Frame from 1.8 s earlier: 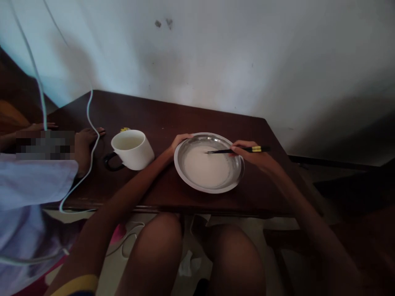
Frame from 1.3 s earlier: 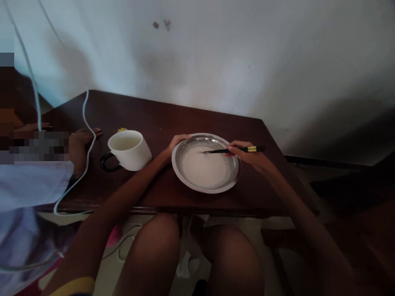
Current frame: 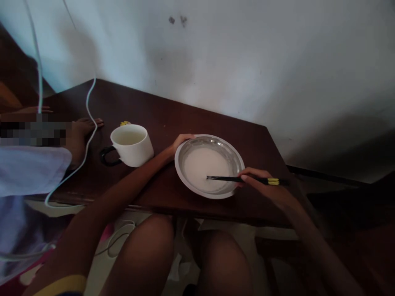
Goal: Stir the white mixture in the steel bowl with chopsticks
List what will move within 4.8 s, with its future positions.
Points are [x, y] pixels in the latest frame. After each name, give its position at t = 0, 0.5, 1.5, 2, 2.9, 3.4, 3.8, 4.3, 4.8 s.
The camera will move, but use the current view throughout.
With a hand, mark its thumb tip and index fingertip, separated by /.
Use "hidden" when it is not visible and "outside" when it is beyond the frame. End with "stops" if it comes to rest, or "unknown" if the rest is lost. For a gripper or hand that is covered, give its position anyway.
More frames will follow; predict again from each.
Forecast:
black chopsticks with gold bands: [246, 179] [252, 187] [262, 179] [256, 170] [231, 161] [231, 166] [255, 185] [263, 184] [261, 180]
right hand: [239, 173]/[237, 177] [242, 179]/[240, 183] [250, 174]/[247, 178] [246, 166]/[244, 170] [225, 159]/[223, 163] [228, 163]/[226, 169] [244, 177]/[242, 183] [249, 176]/[247, 181] [244, 174]/[243, 179]

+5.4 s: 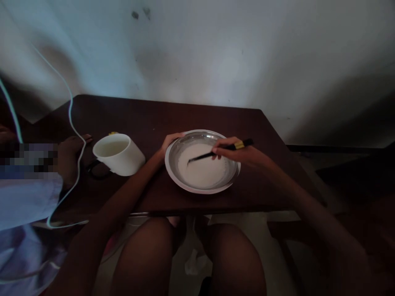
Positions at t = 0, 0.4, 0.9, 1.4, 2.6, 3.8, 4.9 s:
black chopsticks with gold bands: [220, 151] [224, 157] [223, 155] [219, 148] [258, 162] [237, 167] [242, 174]
right hand: [215, 152]/[217, 158] [219, 156]/[220, 161] [219, 155]/[220, 160] [217, 152]/[219, 157] [242, 159]/[244, 165] [225, 166]/[226, 170] [230, 171]/[231, 176]

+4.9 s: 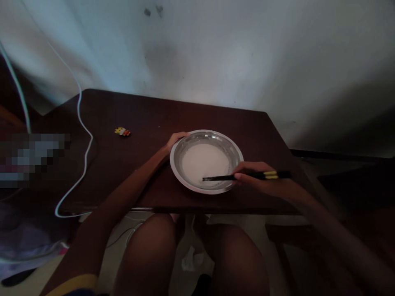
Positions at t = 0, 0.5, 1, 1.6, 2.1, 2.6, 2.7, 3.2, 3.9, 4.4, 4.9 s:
black chopsticks with gold bands: [246, 177] [256, 178] [263, 175] [252, 174] [269, 174] [253, 146] [261, 154] [251, 146] [237, 158] [227, 155] [230, 157]
left hand: [189, 136]/[193, 139] [190, 135]/[195, 138] [190, 136]/[198, 137] [190, 136]/[199, 135] stops
right hand: [234, 173]/[234, 178] [240, 171]/[239, 176] [245, 169]/[245, 174] [239, 172]/[238, 177] [252, 167]/[250, 172] [241, 145]/[244, 152] [248, 153]/[252, 161] [240, 145]/[244, 150] [231, 159]/[231, 161] [223, 153]/[222, 157] [227, 156]/[227, 160]

